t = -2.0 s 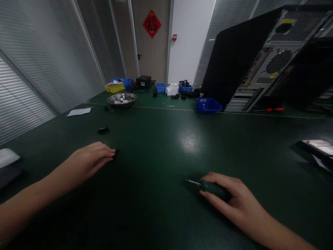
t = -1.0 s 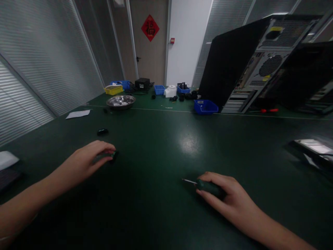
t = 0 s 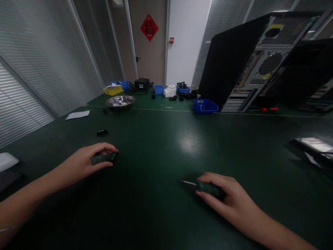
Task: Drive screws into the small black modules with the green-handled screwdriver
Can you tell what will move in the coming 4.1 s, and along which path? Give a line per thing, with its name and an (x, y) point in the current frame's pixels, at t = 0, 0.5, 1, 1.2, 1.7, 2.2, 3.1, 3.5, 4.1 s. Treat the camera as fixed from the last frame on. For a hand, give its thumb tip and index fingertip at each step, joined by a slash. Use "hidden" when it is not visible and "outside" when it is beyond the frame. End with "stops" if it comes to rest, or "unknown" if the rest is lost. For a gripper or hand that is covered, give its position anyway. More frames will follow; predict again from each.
small black module: (112, 158) (105, 147) stops
small black module: (98, 158) (96, 148) stops
left hand: (111, 163)/(116, 152) (102, 150)/(100, 136) (96, 148)/(97, 143) (100, 148)/(103, 140) (105, 148)/(108, 143) stops
right hand: (198, 191)/(195, 192) (199, 195)/(194, 194) (198, 194)/(194, 194) (198, 194)/(195, 196) (198, 195)/(194, 196) (197, 195)/(194, 197) stops

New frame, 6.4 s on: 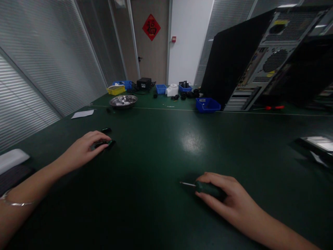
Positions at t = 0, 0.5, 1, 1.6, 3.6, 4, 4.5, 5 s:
green-handled screwdriver: (205, 188) (205, 189) (205, 188) (206, 186) (199, 186) stops
small black module: (99, 144) (99, 144) (99, 144) (138, 169) (167, 176) (168, 177) (170, 177) (170, 179)
left hand: (109, 146)/(111, 140) (109, 147)/(111, 143) (104, 148)/(101, 136) (137, 171)/(143, 167) (169, 186)/(176, 171) (167, 180)/(174, 177) (168, 182)/(174, 177) (170, 184)/(177, 178)
right hand: (198, 193)/(195, 194) (197, 192)/(193, 193) (198, 194)/(195, 194) (198, 189)/(196, 191) (199, 190)/(184, 182) (198, 189)/(183, 179) stops

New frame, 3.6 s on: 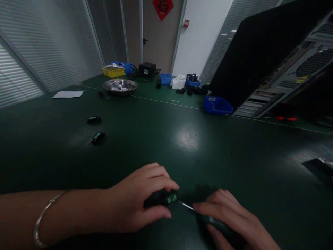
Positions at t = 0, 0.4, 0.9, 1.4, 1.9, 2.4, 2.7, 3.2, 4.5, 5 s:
green-handled screwdriver: (213, 222) (215, 224) (216, 222) (217, 227) (215, 228) (216, 230) (217, 229) (217, 229) (215, 228) (215, 233)
small black module: (168, 199) (170, 200) (172, 201) (173, 205) (172, 209) (173, 215) (174, 216) (172, 219) (172, 209) (173, 211)
left hand: (170, 215)/(182, 193) (168, 207)/(179, 203) (169, 211)/(179, 204) (172, 215)/(183, 206) (173, 220)/(185, 214) (175, 229)/(189, 218) (176, 228)/(188, 217) (174, 238)/(188, 225) (172, 223)/(180, 214) (173, 227)/(180, 217)
right hand: (210, 225)/(193, 215) (210, 225)/(193, 210) (211, 225)/(198, 213) (213, 229)/(197, 212) (212, 234)/(194, 217) (210, 237)/(194, 219) (209, 235)/(193, 216) stops

